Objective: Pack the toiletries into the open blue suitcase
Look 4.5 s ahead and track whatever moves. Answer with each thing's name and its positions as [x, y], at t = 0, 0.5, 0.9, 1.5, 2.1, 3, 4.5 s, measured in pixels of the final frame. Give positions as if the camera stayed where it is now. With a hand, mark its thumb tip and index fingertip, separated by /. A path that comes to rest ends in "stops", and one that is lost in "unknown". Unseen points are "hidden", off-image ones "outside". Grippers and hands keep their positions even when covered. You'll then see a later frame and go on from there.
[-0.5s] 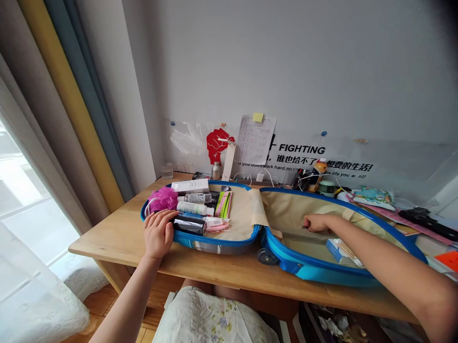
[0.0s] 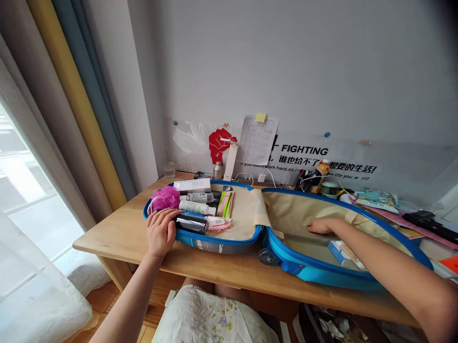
thin pink grooming tool: hidden [309, 225] [296, 199] [223, 194] [223, 203] [224, 200] [226, 206]

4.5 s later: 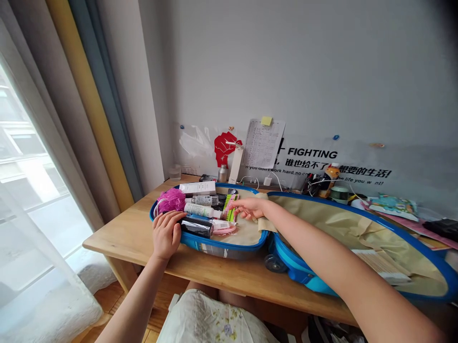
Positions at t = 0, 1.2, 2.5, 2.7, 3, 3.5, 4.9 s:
pack of cotton swabs: [381, 265] [381, 265] [381, 265] [381, 265] [381, 265] [383, 267] [229, 215]
right hand: [227, 204]/[230, 211] [242, 216]/[231, 212] [231, 204]/[225, 202] [240, 186]/[235, 184] [324, 224]/[322, 221] [359, 253]/[350, 234] [272, 198]/[269, 196]

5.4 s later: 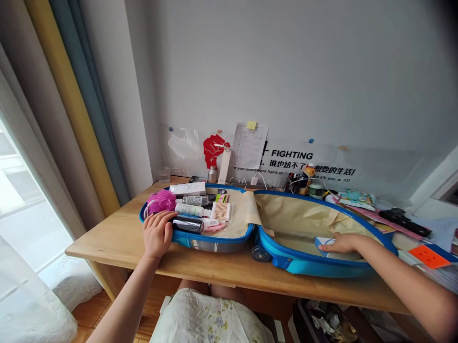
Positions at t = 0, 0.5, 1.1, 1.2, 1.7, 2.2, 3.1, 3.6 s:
blue suitcase: [266, 228] [266, 228] [266, 228] [266, 228] [266, 228] [268, 226] [247, 227] [219, 222]
left hand: [169, 221]/[177, 215] [169, 221]/[177, 214] [169, 221]/[177, 214] [169, 221]/[177, 214] [169, 221]/[178, 212] [211, 235]/[218, 224] [192, 238]/[197, 235] [155, 232]/[161, 230]

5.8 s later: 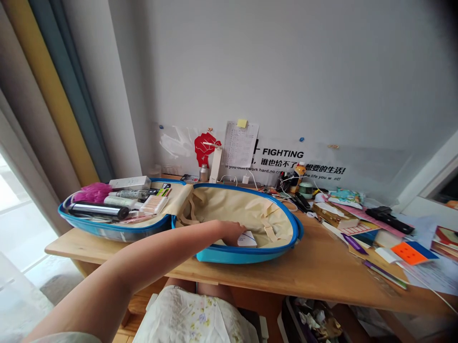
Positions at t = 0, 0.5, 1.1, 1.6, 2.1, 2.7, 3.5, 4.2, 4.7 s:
white and blue box: [246, 239] [246, 239] [262, 236] stops
long white box: [130, 183] [130, 183] [130, 183] [130, 183] [130, 183] [133, 182] [155, 161] [238, 222] [228, 229]
left hand: [239, 251]/[248, 234] [238, 252]/[249, 232] [253, 249]/[261, 230] [236, 220]/[240, 214] [125, 187]/[130, 185] [128, 186]/[132, 174] [152, 168]/[151, 156] [236, 230]/[240, 211] [230, 236]/[236, 219]

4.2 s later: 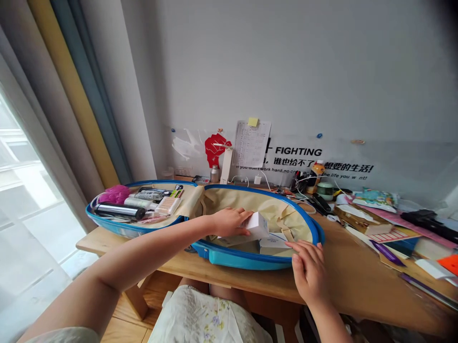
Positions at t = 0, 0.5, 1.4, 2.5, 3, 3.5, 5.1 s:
long white box: [250, 226] [241, 232] [242, 239] [226, 240] stops
glossy black bottle: [119, 211] [119, 211] [119, 211] [138, 195] [143, 190] [247, 222] [239, 245]
left hand: [249, 234]/[252, 214] [243, 239]/[249, 222] [255, 249]/[263, 245] unknown

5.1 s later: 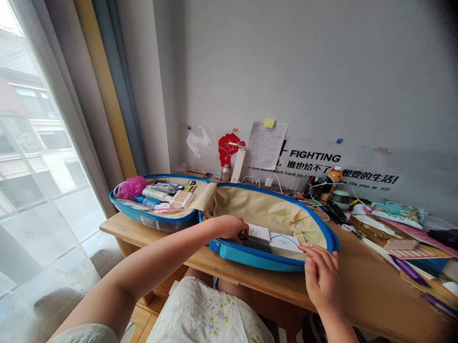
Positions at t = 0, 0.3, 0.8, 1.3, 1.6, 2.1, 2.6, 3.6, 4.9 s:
pack of cotton swabs: [182, 198] [182, 198] [183, 194] [183, 190] [252, 195] [297, 245] [293, 244] [286, 245] [286, 245]
pale bottle with white cap: [157, 195] [157, 195] [157, 195] [157, 195] [157, 195] [157, 195] [157, 195] [161, 196] [243, 200]
left hand: [240, 247]/[245, 238] [235, 208]/[235, 201] unknown

